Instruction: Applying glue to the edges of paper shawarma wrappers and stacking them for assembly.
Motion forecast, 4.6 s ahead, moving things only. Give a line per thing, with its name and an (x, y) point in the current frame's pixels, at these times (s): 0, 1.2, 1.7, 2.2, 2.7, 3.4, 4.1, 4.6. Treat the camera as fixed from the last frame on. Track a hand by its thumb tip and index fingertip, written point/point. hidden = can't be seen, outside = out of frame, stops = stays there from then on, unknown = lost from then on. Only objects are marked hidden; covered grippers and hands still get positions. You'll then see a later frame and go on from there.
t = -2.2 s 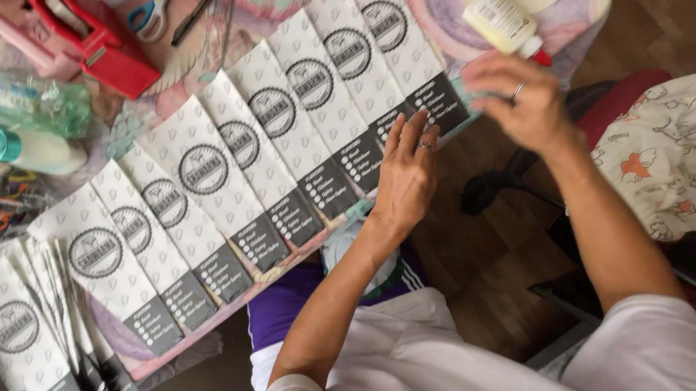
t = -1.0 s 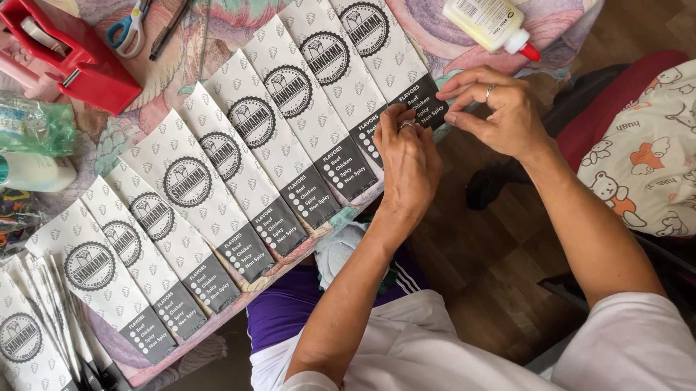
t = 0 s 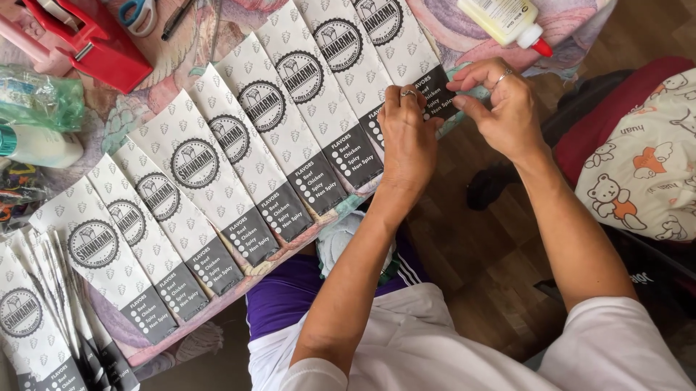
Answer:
shawarma paper wrapper: (396, 46) (396, 60) stops
shawarma paper wrapper: (352, 72) (352, 72) (356, 78) (357, 79) (358, 80) (359, 81) (352, 89) (352, 89)
left hand: (439, 125)/(424, 106) (409, 150)/(415, 131) (403, 162)/(396, 157) (399, 156)/(396, 163) (392, 159)/(386, 158) (395, 161)/(386, 143) (371, 187)/(363, 177) (367, 192)/(361, 193)
right hand: (457, 98)/(466, 91) (452, 104)/(447, 101) (417, 149)/(415, 145) (413, 142)/(418, 143) (402, 141)/(422, 130) (414, 129)/(422, 130) (382, 166)/(377, 155) (379, 180)/(378, 176)

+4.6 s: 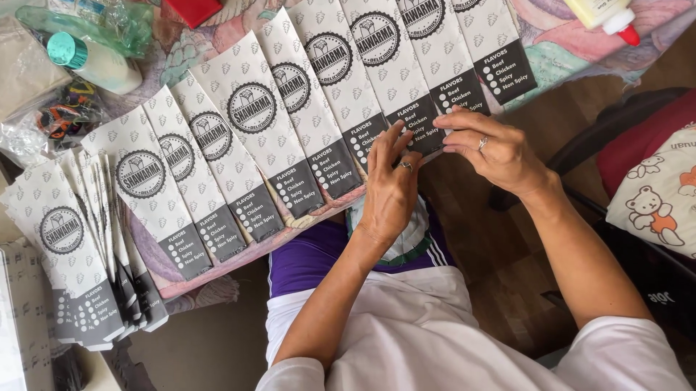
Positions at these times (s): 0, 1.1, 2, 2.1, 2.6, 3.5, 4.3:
left hand: (422, 158)/(416, 158) (411, 154)/(406, 146) (424, 147)/(412, 140) (428, 145)/(413, 136) (396, 167)/(397, 155) (378, 179)/(376, 182) (376, 175)/(365, 172)
right hand: (442, 144)/(441, 140) (432, 124)/(442, 125) (427, 127)/(440, 124) (427, 126)/(439, 125) (419, 129)/(411, 126) (397, 163)/(397, 162) (380, 152)/(396, 148)

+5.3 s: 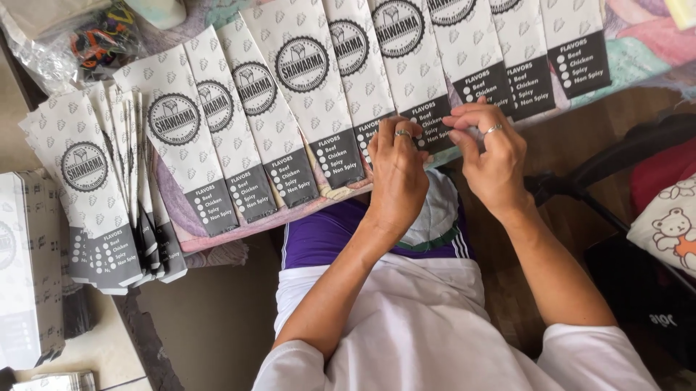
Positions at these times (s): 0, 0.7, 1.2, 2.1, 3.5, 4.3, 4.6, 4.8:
left hand: (427, 157)/(419, 146) (428, 159)/(421, 147) (386, 179)/(384, 166) (376, 182)/(381, 178) (367, 168)/(367, 169) (376, 168)/(370, 169) (392, 168)/(373, 165) (383, 173)/(375, 166)
right hand: (447, 129)/(456, 131) (431, 139)/(454, 132) (451, 134)/(435, 129) (408, 168)/(407, 166) (397, 152)/(408, 150) (398, 147)/(407, 147) (399, 148)/(407, 147) (392, 152)/(403, 148)

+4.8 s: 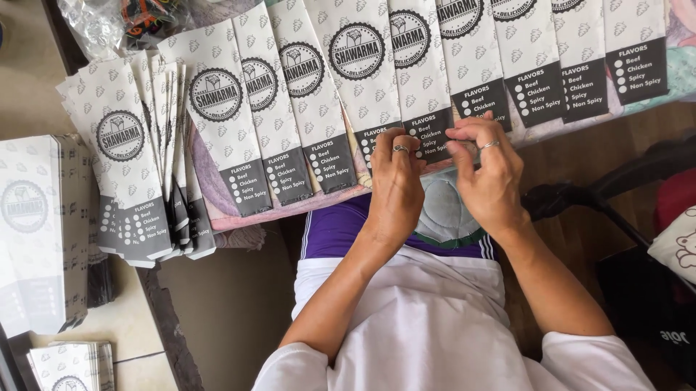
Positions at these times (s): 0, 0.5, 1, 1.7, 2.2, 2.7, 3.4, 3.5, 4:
left hand: (421, 163)/(414, 155) (403, 176)/(401, 164) (382, 183)/(381, 177) (373, 183)/(382, 175) (380, 178)/(381, 177) (383, 173)/(374, 180) (396, 167)/(370, 158) (391, 168)/(368, 157) (380, 168)/(372, 160)
right hand: (442, 141)/(454, 137) (446, 143)/(437, 135) (402, 173)/(403, 168) (406, 169)/(406, 168) (404, 164)/(408, 165) (400, 157)/(413, 163) (397, 156)/(405, 153) stops

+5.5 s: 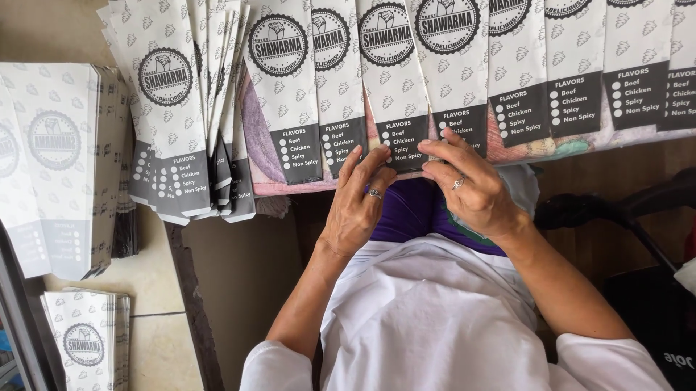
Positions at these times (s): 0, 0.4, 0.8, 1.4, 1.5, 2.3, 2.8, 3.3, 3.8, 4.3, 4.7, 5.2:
left hand: (390, 175)/(391, 170) (393, 164)/(389, 170) (391, 166)/(383, 168) (391, 160)/(383, 152) (391, 160)/(384, 153) (368, 168)/(371, 161) (338, 180)/(330, 165) (339, 181)/(339, 178) (338, 169)/(334, 178) (333, 171)/(329, 173) (342, 163)/(319, 161) (324, 167)/(323, 165)
right hand: (421, 167)/(420, 165) (419, 156)/(427, 162) (412, 152)/(420, 146) (417, 153)/(419, 146) (407, 154)/(418, 145) (415, 154)/(417, 146) (355, 176)/(351, 166) (368, 176)/(367, 176) (363, 163)/(373, 173) (361, 160)/(364, 152) (363, 163)/(361, 153) (363, 170)/(362, 158)

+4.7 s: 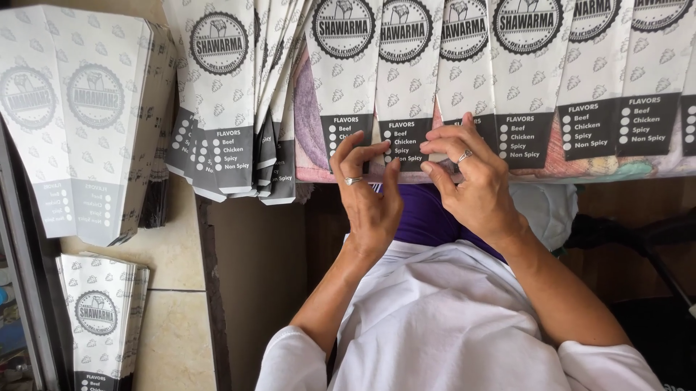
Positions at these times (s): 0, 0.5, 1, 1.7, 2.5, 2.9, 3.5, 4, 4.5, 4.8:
left hand: (398, 156)/(378, 151) (378, 159)/(378, 156) (380, 155)/(374, 147) (391, 157)/(380, 148) (387, 156)/(377, 147) (387, 156)/(381, 149) (337, 182)/(332, 166) (332, 183)/(334, 178) (334, 173)/(332, 177) (338, 170)/(328, 174)
right hand: (420, 159)/(423, 149) (418, 166)/(422, 153) (424, 168)/(424, 157) (406, 160)/(421, 153) (424, 158)/(421, 152) (413, 162)/(420, 152) (386, 177)/(380, 168) (359, 179)/(362, 177) (362, 171)/(371, 177) (361, 166)/(373, 177)

